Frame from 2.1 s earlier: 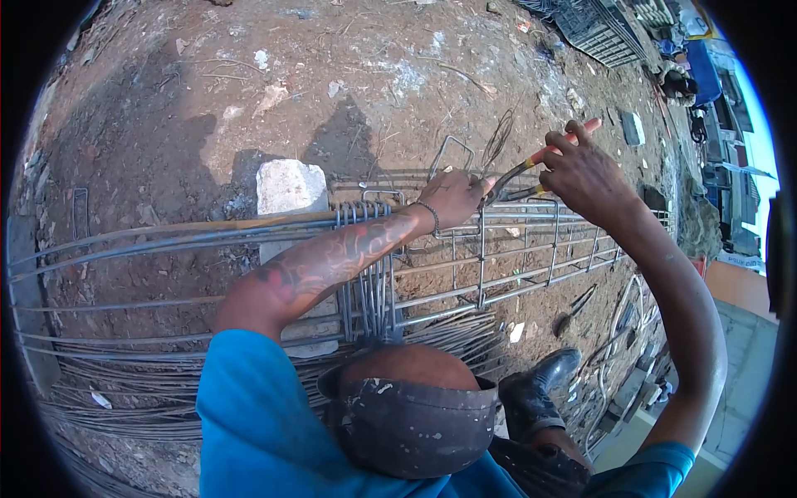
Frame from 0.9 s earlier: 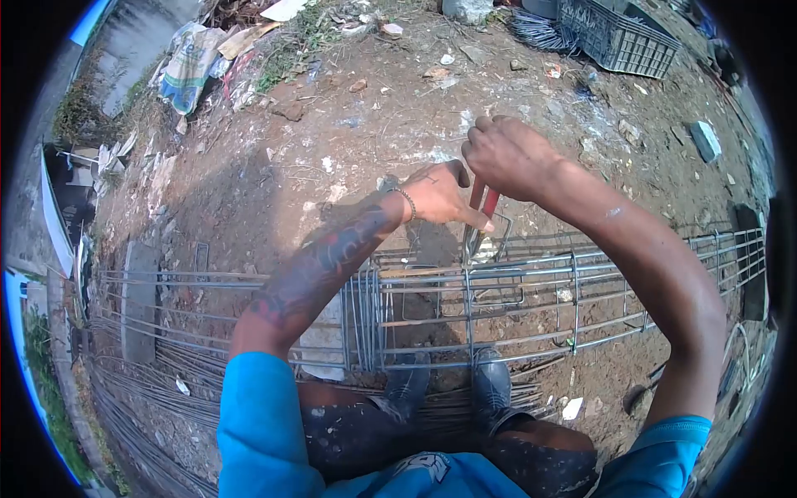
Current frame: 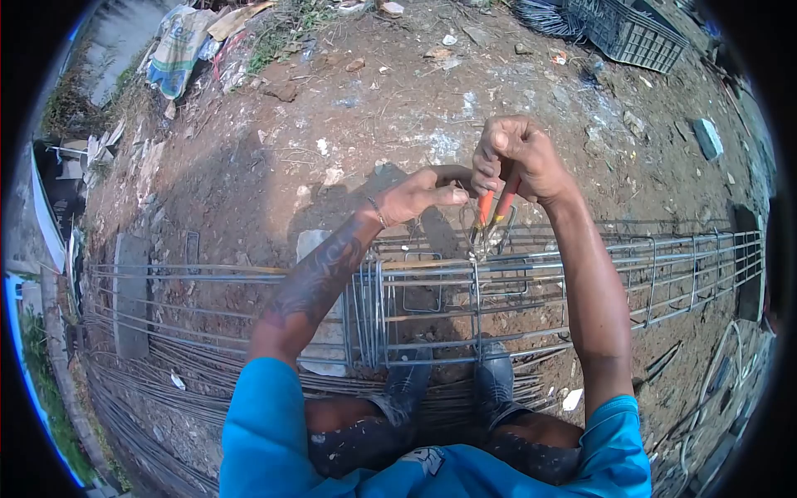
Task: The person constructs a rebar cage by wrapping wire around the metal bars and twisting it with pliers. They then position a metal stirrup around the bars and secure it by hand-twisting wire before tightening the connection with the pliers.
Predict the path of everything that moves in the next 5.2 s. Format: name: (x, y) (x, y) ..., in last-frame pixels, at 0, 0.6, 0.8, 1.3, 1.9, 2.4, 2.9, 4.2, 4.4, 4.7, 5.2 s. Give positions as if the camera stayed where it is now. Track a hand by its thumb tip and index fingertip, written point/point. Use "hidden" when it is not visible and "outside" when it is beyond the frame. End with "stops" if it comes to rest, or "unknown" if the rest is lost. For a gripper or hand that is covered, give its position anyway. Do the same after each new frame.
red-handled pliers: (493, 212) (506, 194) (514, 229) (506, 194) (490, 210) (502, 169) (481, 193) (499, 194) stops
left hand: (467, 196)/(472, 188) (530, 219)/(514, 195) (515, 205)/(500, 161) (536, 218)/(529, 218) (521, 221)/(529, 229) (518, 186)/(509, 202) (477, 293)/(454, 263) (494, 268)/(472, 245) (491, 151)/(500, 175) (500, 173)/(501, 178) (528, 177)/(530, 182)
right hand: (494, 125)/(498, 153) (521, 111)/(503, 134) (561, 146)/(542, 171) (488, 161)/(488, 161) (528, 124)/(502, 133) (481, 130)/(503, 144) (465, 138)/(465, 149) (516, 136)/(500, 138) (510, 133)/(495, 125) (514, 133)/(511, 127) (522, 111)/(507, 119)

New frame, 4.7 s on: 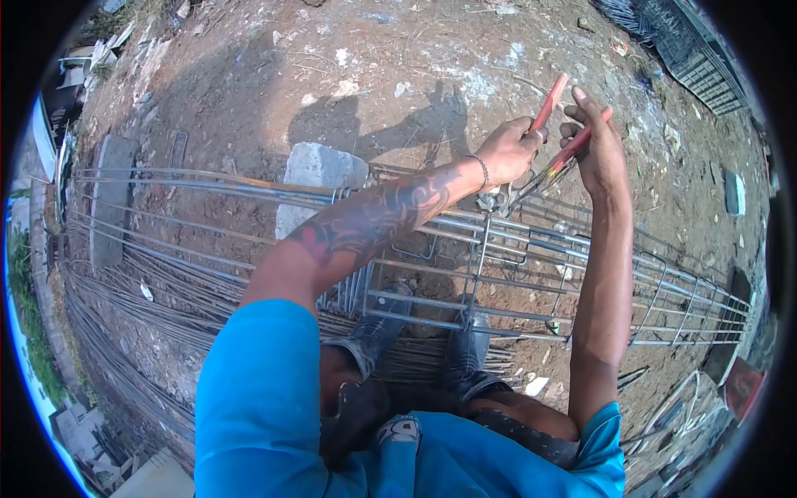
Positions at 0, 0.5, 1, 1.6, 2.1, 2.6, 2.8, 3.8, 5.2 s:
red-handled pliers: (538, 156) (544, 156) (531, 132) (520, 162) (555, 137) (533, 163) (547, 139) (707, 332) hidden
left hand: (545, 135)/(543, 140) (579, 152)/(576, 157) (563, 157)/(549, 159) (551, 155)/(551, 160) (569, 164)/(553, 161) (559, 167)/(553, 167) (548, 152)/(538, 145) (706, 336)/(681, 299) (620, 259)/(617, 264)
right hand: (579, 100)/(573, 92) (597, 82)/(576, 82) (574, 60)/(540, 69) (563, 60)/(524, 67) (509, 63)/(567, 90) (560, 54)/(530, 81) (530, 61)/(551, 85) (764, 295)/(752, 252) (649, 323)/(642, 310)

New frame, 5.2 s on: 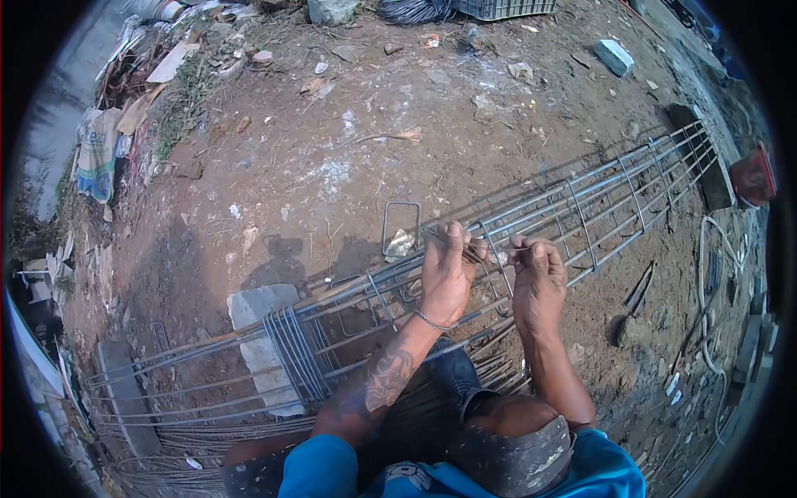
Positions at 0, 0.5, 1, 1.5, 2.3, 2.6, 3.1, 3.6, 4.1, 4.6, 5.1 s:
bundle of thin tie wires: (473, 253) (483, 255) (490, 262) (497, 271) (498, 267) (497, 271) (499, 273) hidden hidden hidden hidden
single piece of tie wire: hidden (519, 256) (516, 268) (534, 248) (527, 255) (528, 254) (532, 251) (551, 257) (534, 261) (531, 253) (533, 259)
left hand: (452, 229)/(462, 233) (502, 257)/(487, 242) (470, 233)/(493, 241) (502, 249)/(505, 259) (506, 264)/(505, 257) (511, 274)/(510, 266) (515, 287)/(512, 272) (523, 299)/(497, 306) (528, 276)/(519, 276) (501, 262)/(502, 290) (509, 297)/(508, 290)
right hand: (542, 248)/(529, 243) (566, 239)/(555, 239) (576, 266)/(561, 263) (599, 230)/(590, 226) (587, 243)/(576, 239) (591, 238)/(582, 235) (592, 225)/(582, 222) (594, 206)/(588, 207) (568, 204)/(562, 209) (566, 216)/(552, 214) (549, 224)/(543, 236)

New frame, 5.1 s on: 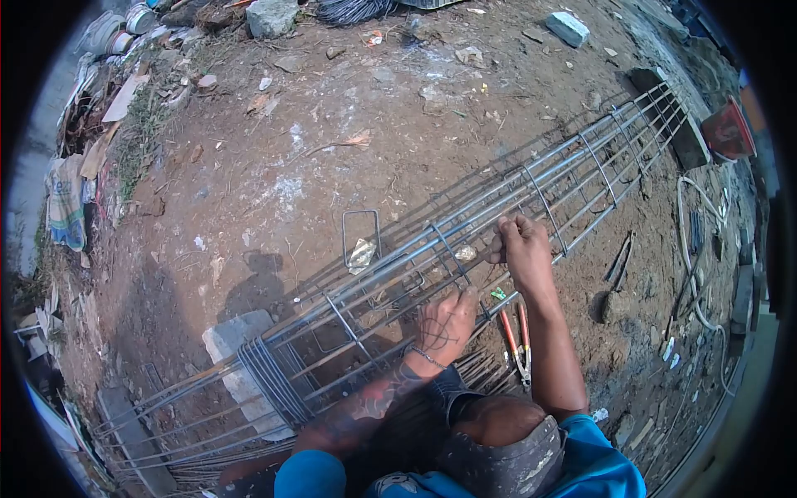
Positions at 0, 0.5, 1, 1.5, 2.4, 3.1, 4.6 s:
single piece of tie wire: (492, 259) (499, 271) (461, 228) (463, 233) (435, 224) (426, 228) (422, 230)
left hand: (472, 301)/(469, 294) (504, 303)/(500, 298) (440, 216)/(434, 224) (441, 211)/(444, 217) (429, 225)/(427, 218) (422, 243)/(413, 234) (417, 245)/(406, 242)
right hand: (504, 220)/(500, 233) (501, 245)/(491, 246) (478, 230)/(474, 226) (483, 240)/(475, 233) (444, 232)/(441, 219) (444, 232)/(436, 220) (429, 236)/(436, 219)

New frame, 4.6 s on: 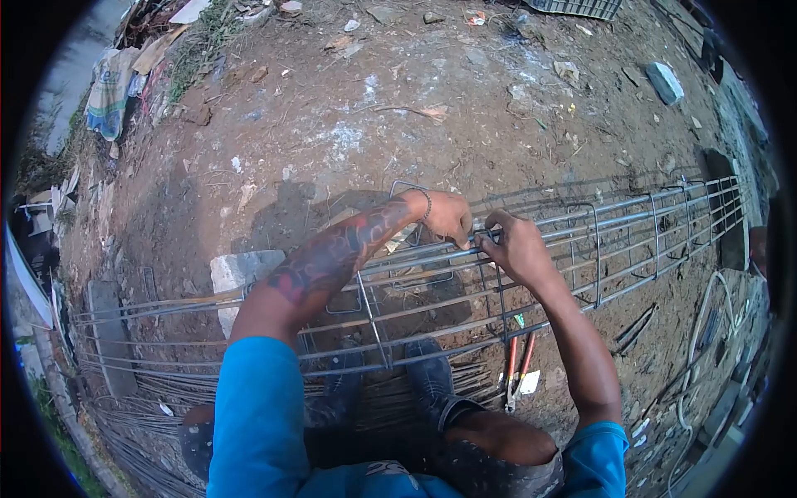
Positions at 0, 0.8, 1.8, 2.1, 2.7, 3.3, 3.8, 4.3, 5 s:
single piece of tie wire: (477, 233) (478, 231) (473, 233) (478, 231) (480, 230) (484, 227) (474, 222) (482, 229) (494, 230)
left hand: (467, 245)/(455, 237) (464, 242)/(458, 236) (465, 238)/(466, 250) (472, 233)/(474, 242) (471, 226)/(460, 228) (479, 227)/(476, 227) (472, 223)/(472, 224) (479, 233)/(480, 226) (477, 236)/(479, 225)
right hand: (484, 242)/(495, 226) (483, 239)/(486, 227) (485, 241)/(492, 233) (488, 247)/(490, 241) (488, 241)/(498, 227) (489, 237)/(502, 217) (493, 242)/(498, 221) (508, 246)/(514, 225) (520, 235)/(507, 229)

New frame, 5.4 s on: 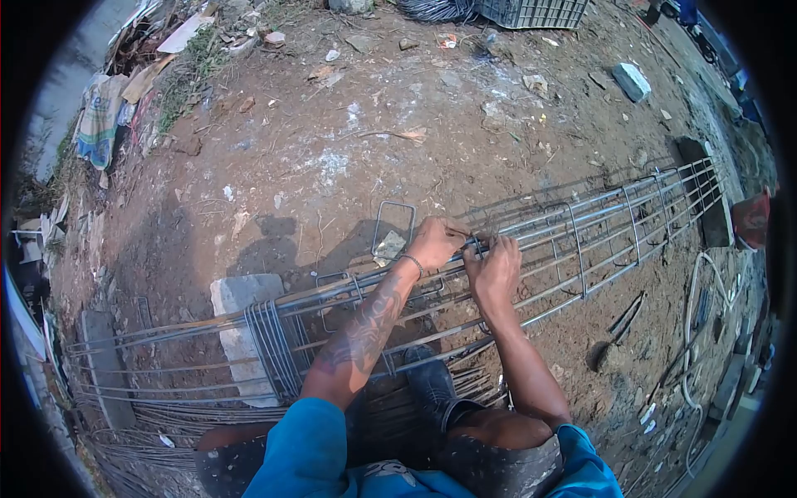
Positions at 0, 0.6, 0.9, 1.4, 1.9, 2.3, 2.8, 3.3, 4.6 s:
red-handled pliers: (514, 369) (514, 369) (514, 369) (514, 369) (514, 369) (514, 369) (514, 369) (517, 360) (503, 184)
left hand: (461, 242)/(465, 235) (461, 243)/(464, 234) (465, 242)/(468, 236) (462, 236)/(462, 234) (469, 217)/(463, 225) (462, 226)/(460, 236) stops
right hand: (471, 251)/(495, 236) (473, 249)/(487, 236) (488, 238)/(493, 237) (483, 222)/(483, 219) (472, 240)/(485, 215) (477, 236)/(487, 225) (478, 233)/(496, 217) (505, 367)/(528, 357) (550, 153)/(534, 162)

